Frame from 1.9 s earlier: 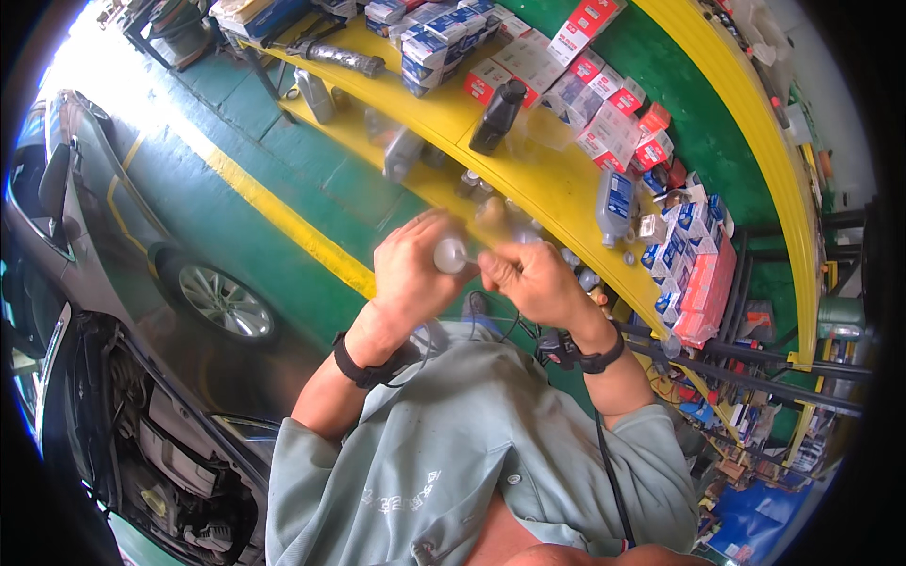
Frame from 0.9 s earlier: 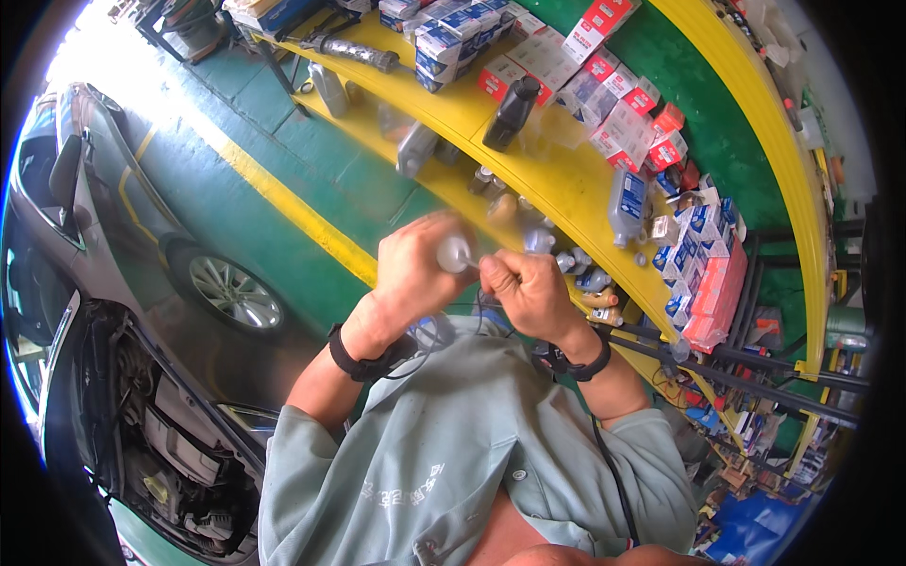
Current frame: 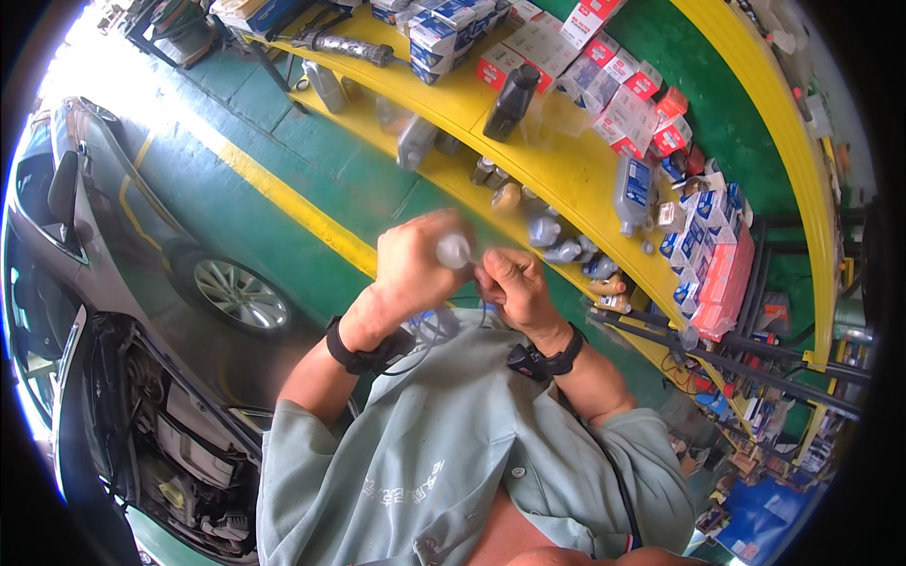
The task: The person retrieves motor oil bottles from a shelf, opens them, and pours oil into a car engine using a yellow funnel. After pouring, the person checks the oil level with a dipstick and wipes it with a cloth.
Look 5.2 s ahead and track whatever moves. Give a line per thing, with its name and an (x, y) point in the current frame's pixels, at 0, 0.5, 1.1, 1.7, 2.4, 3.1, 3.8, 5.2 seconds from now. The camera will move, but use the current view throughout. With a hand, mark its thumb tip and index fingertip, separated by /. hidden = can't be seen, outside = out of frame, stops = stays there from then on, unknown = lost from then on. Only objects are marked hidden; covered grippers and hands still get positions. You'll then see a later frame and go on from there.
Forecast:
grey motor oil bottle with blue label: (446, 260) (454, 248) (410, 215) (460, 226) (427, 269) (402, 379) (307, 543) (151, 478)
small thin metal tool: (473, 263) (496, 254) hidden hidden hidden hidden hidden hidden
round foil bottle seal: (453, 250) (462, 241) (468, 237) (482, 234) hidden hidden hidden hidden
left hand: (468, 266)/(467, 238) (474, 251)/(472, 225) (475, 234)/(473, 219) (479, 221)/(475, 200) (428, 270)/(411, 248) (414, 387)/(388, 382) (320, 562)/(303, 565) (288, 517)/(296, 532)
right hand: (490, 251)/(488, 289) (512, 258)/(505, 260) (461, 239)/(490, 225) (487, 244)/(499, 245) (548, 200)/(548, 207) (571, 187)/(576, 167) (351, 525)/(297, 534) (166, 478)/(131, 472)

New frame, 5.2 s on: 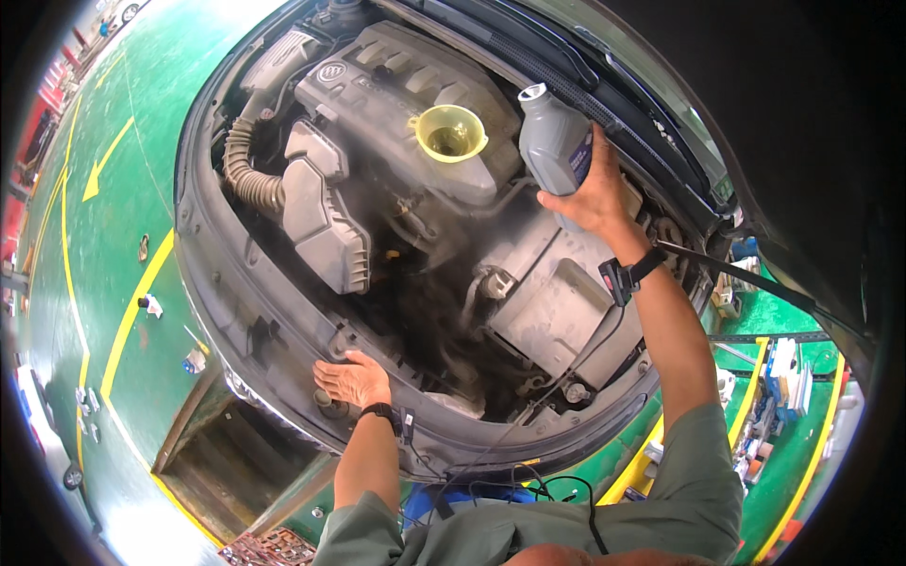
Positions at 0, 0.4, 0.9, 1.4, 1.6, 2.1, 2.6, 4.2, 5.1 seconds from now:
grey motor oil bottle with blue label: (558, 150) (528, 142) (519, 146) (523, 144) (525, 142) (534, 142) (539, 138) (564, 122) (579, 111)
right hand: (547, 194)/(598, 120) (531, 185)/(559, 112) (534, 186)/(551, 116) (540, 184)/(555, 111) (543, 183)/(557, 108) (550, 184)/(566, 108) (555, 178)/(570, 103) (586, 162)/(594, 79) (603, 152)/(608, 69)

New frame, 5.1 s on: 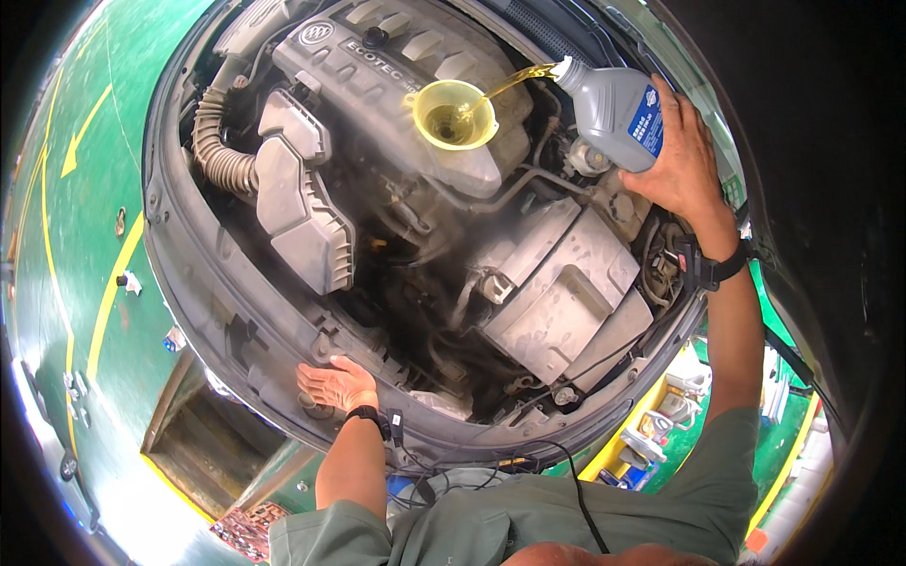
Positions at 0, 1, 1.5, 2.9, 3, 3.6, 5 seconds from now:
grey motor oil bottle with blue label: (616, 113) (609, 115) hidden (610, 105) (610, 105) (614, 101) (551, 126)

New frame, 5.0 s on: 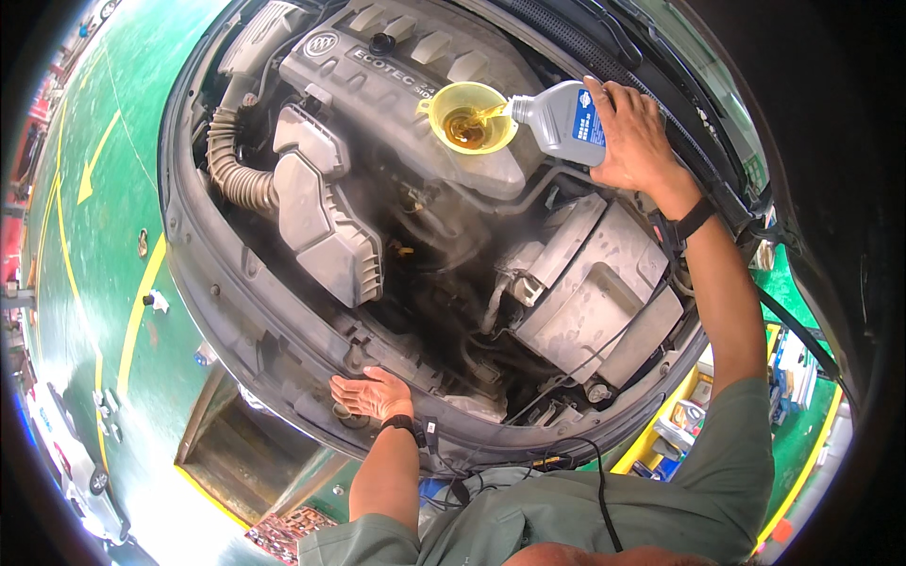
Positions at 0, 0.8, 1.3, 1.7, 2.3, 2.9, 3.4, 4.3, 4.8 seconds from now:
grey motor oil bottle with blue label: (569, 122) (566, 114) (565, 113) (560, 109) (546, 98) (532, 86) (524, 78) (520, 61) (520, 67)
right hand: (602, 159)/(593, 75) (605, 149)/(590, 67) (607, 151)/(587, 63) (609, 140)/(580, 60) (599, 116)/(548, 52) (581, 106)/(523, 44) (551, 79)/(513, 37) (544, 53)/(505, 15) (546, 64)/(510, 23)

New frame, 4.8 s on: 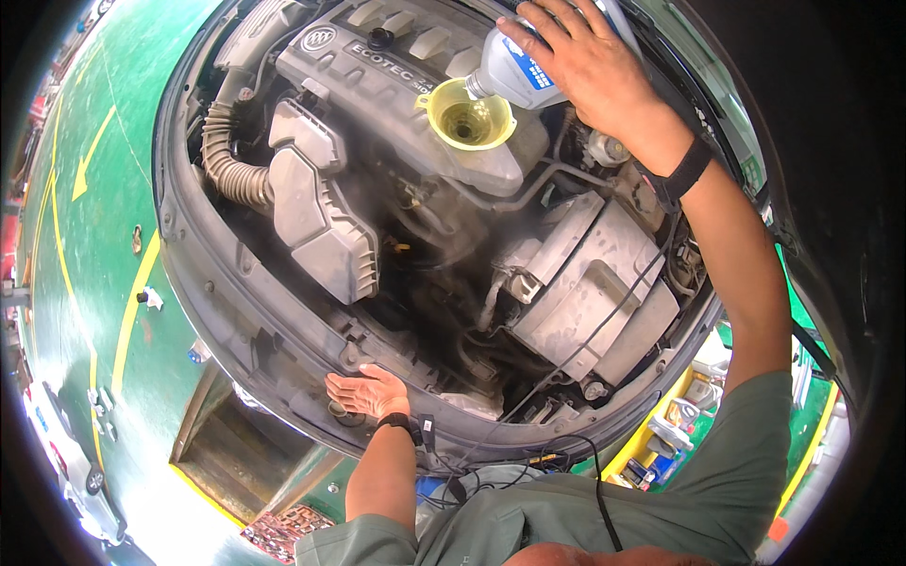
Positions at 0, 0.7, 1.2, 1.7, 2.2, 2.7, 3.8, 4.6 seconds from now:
grey motor oil bottle with blue label: (524, 64) (542, 121) (550, 136) (572, 391) (453, 516) (418, 527) hidden hidden
right hand: (550, 61)/(515, 19) (546, 166)/(576, 88) (536, 186)/(564, 111) (591, 447)/(573, 359) (484, 534)/(450, 504) (430, 538)/(422, 512) (358, 484)/(364, 482) (461, 476)/(459, 467)

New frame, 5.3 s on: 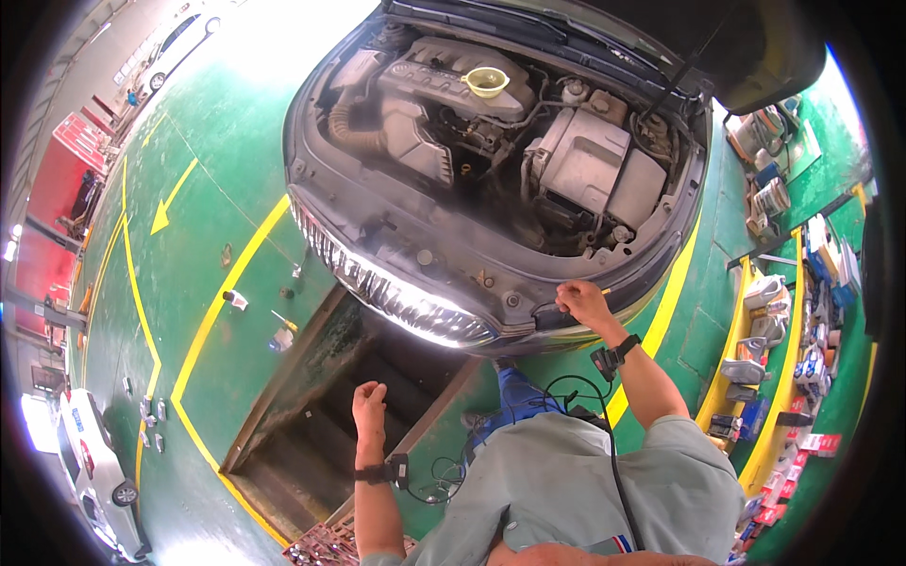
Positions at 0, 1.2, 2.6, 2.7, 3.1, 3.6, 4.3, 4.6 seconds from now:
oil dipstick with yellow handle: (466, 170) hidden (533, 254) (514, 265) (507, 304) (471, 332) (457, 341) (418, 352)
left hand: (380, 385)/(377, 384) (415, 281)/(414, 285) (434, 290)/(450, 269) (421, 317)/(436, 297) (393, 408)/(401, 395) (370, 464)/(370, 449) (368, 489)/(360, 477) (375, 485)/(373, 473)
right hand: (558, 291)/(557, 293) (473, 192)/(476, 192) (746, 246)/(734, 245) (736, 239)/(724, 239) (660, 183)/(660, 192) (566, 162)/(567, 169) (516, 138)/(492, 127) (461, 177)/(443, 175)

